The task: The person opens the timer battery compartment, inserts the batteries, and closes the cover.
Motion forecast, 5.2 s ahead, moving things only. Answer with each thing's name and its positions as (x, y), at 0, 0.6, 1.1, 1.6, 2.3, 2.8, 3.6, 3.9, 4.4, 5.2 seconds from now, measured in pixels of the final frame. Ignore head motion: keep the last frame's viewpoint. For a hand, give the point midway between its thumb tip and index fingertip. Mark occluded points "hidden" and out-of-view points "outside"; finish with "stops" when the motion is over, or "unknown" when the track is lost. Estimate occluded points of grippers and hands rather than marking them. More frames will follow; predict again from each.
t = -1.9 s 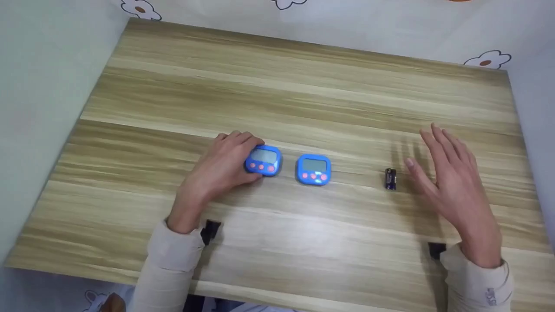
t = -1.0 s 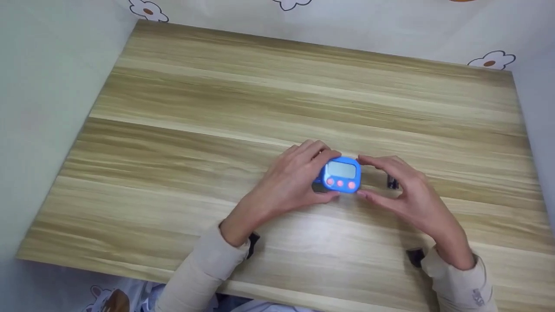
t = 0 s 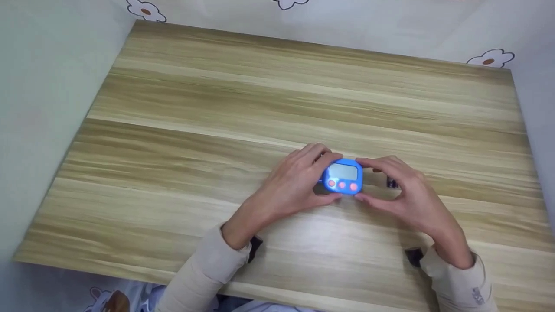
blue digital timer: (343, 177) (342, 178) (347, 177) (347, 177) (343, 164) (347, 171) (344, 175) stops
blue battery cover: hidden hidden (348, 191) (347, 191) (352, 172) (359, 178) stops
left hand: (338, 180) (340, 182) (343, 182) (342, 181) (330, 168) (337, 176) (343, 179) (345, 181) (351, 166) (352, 170)
right hand: (355, 183) (351, 185) (352, 184) (352, 184) (359, 170) (349, 178) (353, 180) stops

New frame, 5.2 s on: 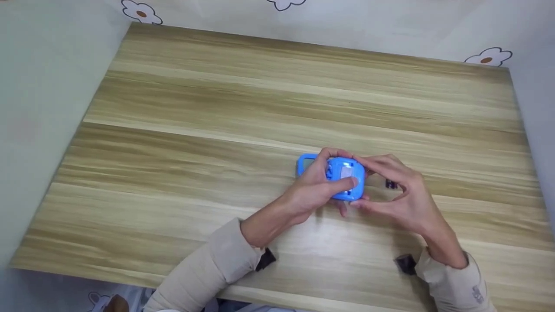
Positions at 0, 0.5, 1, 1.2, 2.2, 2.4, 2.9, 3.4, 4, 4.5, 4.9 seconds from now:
blue digital timer: (346, 179) (346, 179) (339, 179) (331, 174) (330, 175) (331, 176) (331, 176) (330, 175) (329, 175) (332, 168) (333, 168)
blue battery cover: (360, 180) (363, 182) (396, 174) (421, 172) (406, 180) (406, 180) (406, 180) (406, 180) (406, 180) (406, 180) hidden
black AAA battery: (388, 184) (388, 184) (388, 184) (388, 184) (388, 184) (388, 184) (390, 176) (382, 168) (340, 176) (347, 171) (349, 165)
left hand: (351, 172) (351, 173) (344, 169) (334, 164) (334, 164) (334, 166) (334, 166) (334, 165) (332, 165) (338, 173) (340, 169)
right hand: (353, 183) (355, 186) (389, 179) (415, 177) (398, 181) (388, 181) (386, 181) (379, 174) (342, 183) (348, 178) (349, 172)

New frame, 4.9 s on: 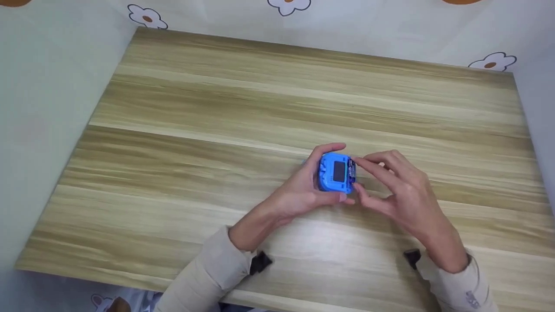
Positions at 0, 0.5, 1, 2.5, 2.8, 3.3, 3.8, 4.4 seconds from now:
blue digital timer: (336, 172) (334, 173) (336, 174) (346, 176) (346, 174) stops
right hand: (352, 177) (350, 181) (351, 184) (360, 181) (359, 176) (357, 176) (385, 170) (415, 183)

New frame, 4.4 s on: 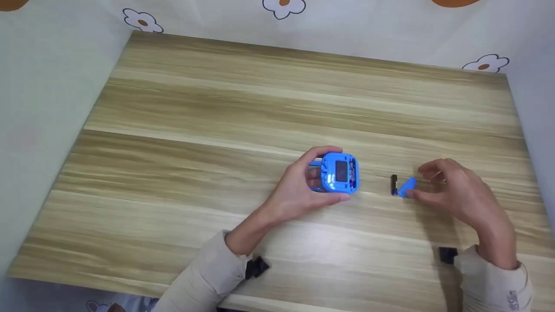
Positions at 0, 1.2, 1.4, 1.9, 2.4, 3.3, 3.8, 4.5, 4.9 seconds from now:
blue battery cover: (407, 186) (397, 179) (375, 181) (357, 173) (355, 174) (351, 168) stops
left hand: (342, 177) (342, 179) (343, 179) (340, 176) (340, 176) (337, 171) (335, 170) (335, 169) (329, 167)
right hand: (411, 185) (393, 184) (372, 186) (353, 178) (353, 178) (353, 172) stops

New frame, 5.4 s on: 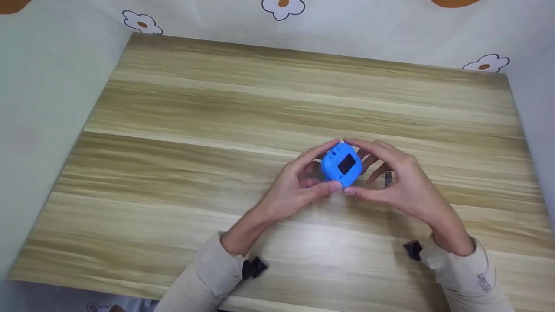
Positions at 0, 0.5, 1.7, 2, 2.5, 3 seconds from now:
blue digital timer: (342, 165) (343, 169) (332, 176) (331, 175) (281, 171) (256, 175)
blue battery cover: (354, 174) (345, 181) hidden hidden hidden hidden
left hand: (335, 166) (333, 170) (333, 179) (332, 180) (280, 175) (254, 179)
right hand: (344, 170) (354, 176) (341, 181) (341, 182) (291, 177) (264, 180)

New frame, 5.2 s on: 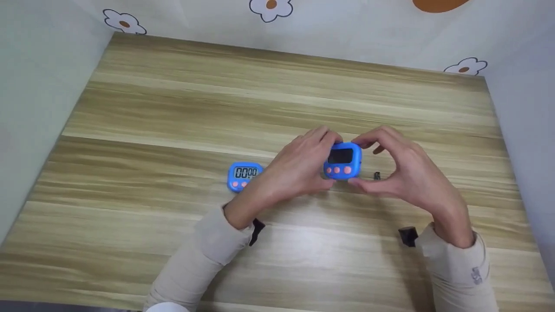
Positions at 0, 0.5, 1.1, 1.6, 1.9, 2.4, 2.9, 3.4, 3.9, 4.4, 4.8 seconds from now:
left hand: (336, 168) (348, 161) (343, 164) (342, 170) (340, 164) (345, 163) (346, 161) (344, 152) (344, 152) (345, 154) (348, 154)

